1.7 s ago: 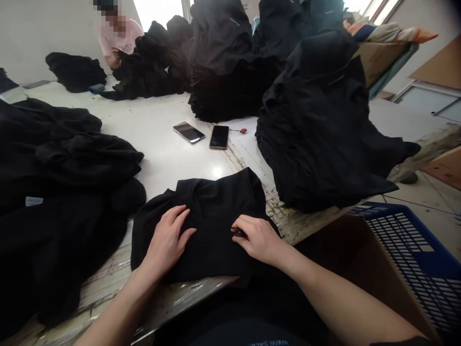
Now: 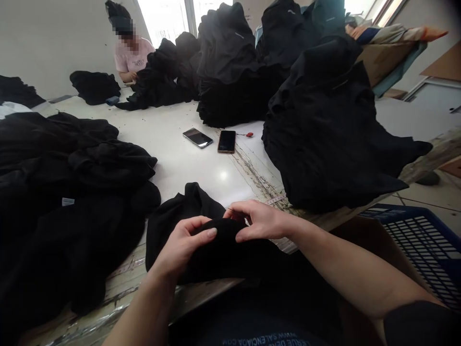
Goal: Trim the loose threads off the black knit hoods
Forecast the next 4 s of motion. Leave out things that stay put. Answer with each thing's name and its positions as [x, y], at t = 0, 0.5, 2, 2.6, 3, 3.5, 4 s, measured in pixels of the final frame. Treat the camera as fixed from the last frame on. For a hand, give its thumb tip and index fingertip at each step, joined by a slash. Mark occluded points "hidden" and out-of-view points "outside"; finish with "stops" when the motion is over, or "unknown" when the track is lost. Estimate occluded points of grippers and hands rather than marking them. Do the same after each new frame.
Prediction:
black knit hood: [209, 245] [213, 248] [203, 250] [203, 253] [197, 252] stops
small thread snips: [240, 203] [253, 208] [245, 218] [236, 226] [225, 236] [233, 230] [229, 228]
left hand: [219, 234]/[220, 230] [222, 243]/[227, 228] [221, 244]/[233, 228] [219, 232]/[229, 232] [219, 232]/[224, 243] [220, 234]/[225, 245] [219, 231]/[223, 225]
right hand: [238, 239]/[228, 224] [249, 220]/[242, 205] [235, 226]/[227, 226] [242, 225]/[232, 223] [231, 236]/[221, 232] [232, 234]/[227, 238] [238, 225]/[229, 226]

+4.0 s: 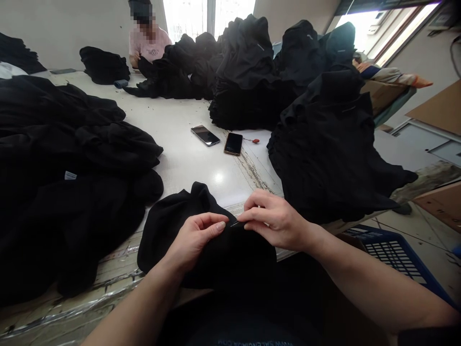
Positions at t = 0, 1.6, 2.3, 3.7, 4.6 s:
black knit hood: [205, 242] [199, 233] [212, 243] [208, 243] [225, 246]
small thread snips: [239, 223] hidden [234, 214] [231, 218] [276, 249]
left hand: [228, 224]/[230, 220] [227, 221]/[226, 219] [221, 215]/[223, 217] [223, 223]/[223, 212] [200, 206]/[194, 195]

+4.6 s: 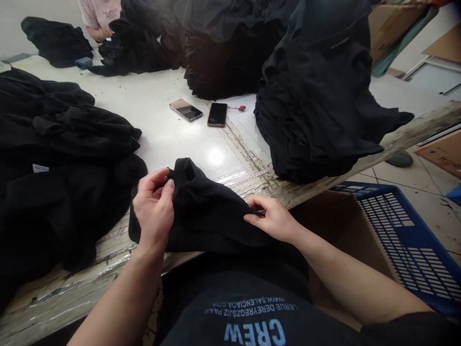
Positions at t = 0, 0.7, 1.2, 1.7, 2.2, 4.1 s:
black knit hood: [205, 213] [211, 216] [199, 217] [197, 206] [196, 205] [331, 121]
small thread snips: [258, 210] [262, 214] [257, 224] [263, 216] [290, 199] hidden
left hand: [175, 180]/[168, 170] [206, 192]/[207, 181] [166, 191]/[164, 185] [168, 184]/[161, 181] [129, 221]/[127, 216] unknown
right hand: [246, 216]/[252, 215] [254, 218]/[244, 208] [245, 240]/[243, 226] [251, 240]/[241, 216] [268, 197]/[268, 188] outside

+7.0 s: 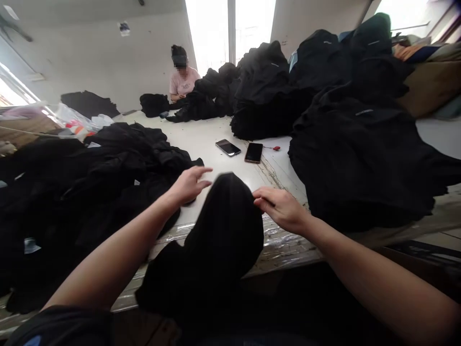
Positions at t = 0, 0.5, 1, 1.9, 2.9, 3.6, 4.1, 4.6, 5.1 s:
black knit hood: [216, 245] [223, 245] [227, 243] [224, 242] [227, 238] [214, 241] [220, 211] [222, 200] [220, 227]
small thread snips: [268, 201] [266, 206] [259, 213] [235, 237] [230, 249] [258, 198] [322, 191] [291, 172] [263, 222]
left hand: [212, 179]/[212, 172] [213, 269]/[212, 267] [222, 242]/[221, 250] [211, 239]/[212, 252] [222, 240]/[219, 252] [176, 229]/[181, 226] [154, 206]/[155, 196] [170, 241]/[187, 232] [253, 249]/[252, 249]
right hand: [256, 201]/[251, 204] [259, 208]/[255, 205] [256, 217]/[253, 208] [231, 245]/[228, 227] [234, 253]/[231, 251] [249, 197]/[251, 204] [293, 198]/[291, 208] [277, 170]/[275, 173] [260, 224]/[256, 220]

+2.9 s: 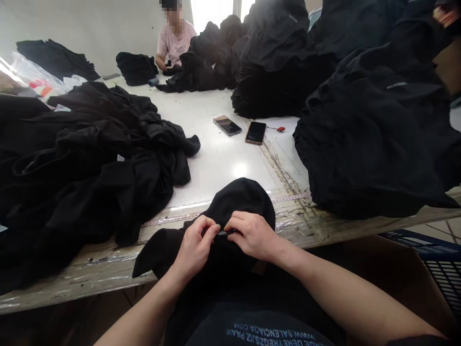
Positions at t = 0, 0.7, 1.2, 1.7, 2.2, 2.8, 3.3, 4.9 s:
black knit hood: [223, 221] [210, 226] [224, 195] [223, 181] [216, 210] [217, 214] [218, 219] [222, 221]
small thread snips: [226, 233] [261, 181] [359, 174] [304, 153] [263, 206] [249, 233] [276, 212] [265, 180]
left hand: [219, 224]/[214, 235] [166, 211]/[172, 208] [127, 185]/[131, 170] [156, 229]/[178, 221] [250, 232]/[249, 232] [241, 222]/[240, 232] [180, 202]/[178, 196] unknown
right hand: [230, 237]/[226, 235] [251, 179]/[252, 187] [318, 182]/[310, 193] [287, 150]/[284, 153] [260, 208]/[256, 203] [256, 237]/[251, 231] [270, 215]/[266, 210] [257, 182]/[256, 178]

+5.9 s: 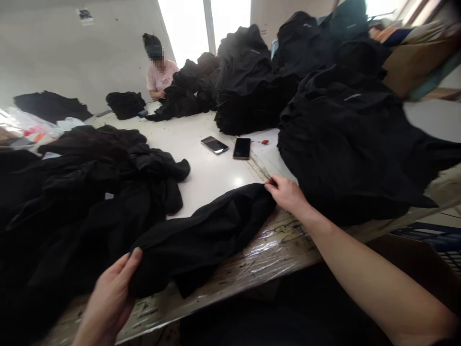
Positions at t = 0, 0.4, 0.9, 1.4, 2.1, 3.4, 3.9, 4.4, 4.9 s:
black knit hood: [202, 238] [220, 229] [224, 222] [218, 227] [220, 226] [223, 227] [222, 226] [226, 235] [229, 229]
small thread snips: [271, 181] [227, 256] [222, 245] [220, 265] [218, 276] [215, 281] [222, 280] [238, 305] [221, 264]
right hand: [269, 184]/[268, 186] [226, 252]/[221, 248] [222, 248]/[218, 243] [219, 266]/[212, 259] [214, 283]/[210, 280] [214, 283]/[208, 285] [217, 285]/[212, 280] [241, 310]/[234, 315] [216, 266]/[214, 268]

